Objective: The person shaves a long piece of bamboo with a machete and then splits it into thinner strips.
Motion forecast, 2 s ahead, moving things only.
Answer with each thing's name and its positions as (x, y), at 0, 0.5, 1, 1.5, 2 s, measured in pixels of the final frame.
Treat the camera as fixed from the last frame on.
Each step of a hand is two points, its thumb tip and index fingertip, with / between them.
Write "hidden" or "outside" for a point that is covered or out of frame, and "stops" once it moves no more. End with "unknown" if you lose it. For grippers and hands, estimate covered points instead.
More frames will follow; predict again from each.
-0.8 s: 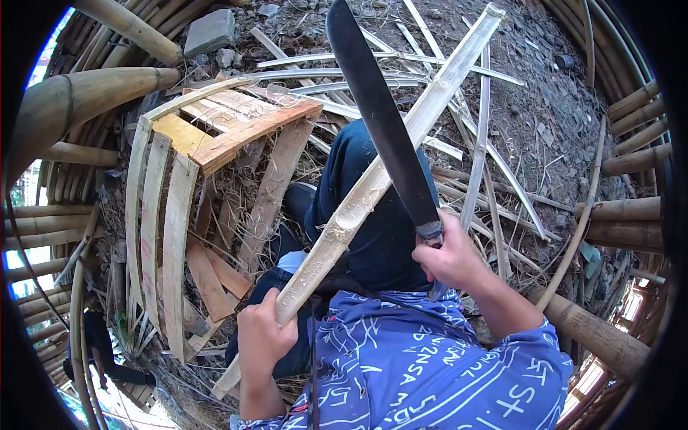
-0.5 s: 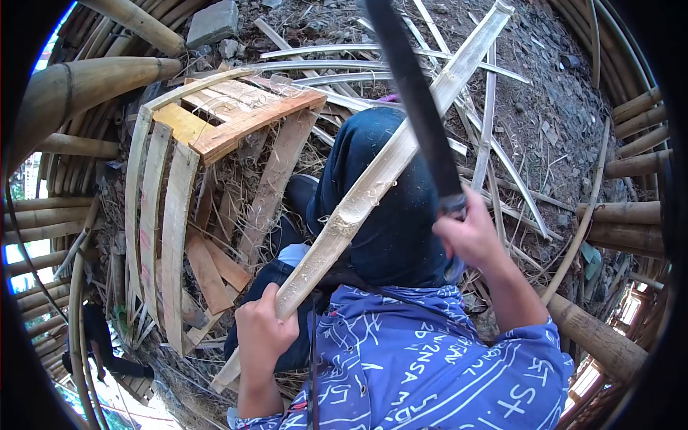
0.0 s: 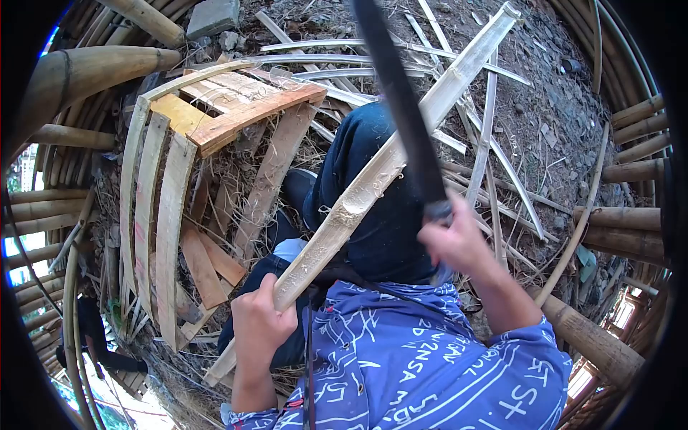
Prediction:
machete with dark blade: (410, 124) (371, 142) (364, 157) (355, 172) (345, 183)
long split bamboo piece: (368, 187) (363, 192) (358, 201) (349, 201) (339, 202)
left hand: (286, 294)/(277, 290) (282, 295)/(273, 291) (281, 295)/(270, 292) (278, 294)/(267, 290) (271, 298)/(265, 285)
right hand: (425, 229)/(418, 200) (408, 246)/(398, 221) (396, 263)/(383, 233) (396, 278)/(379, 249) (391, 286)/(377, 262)

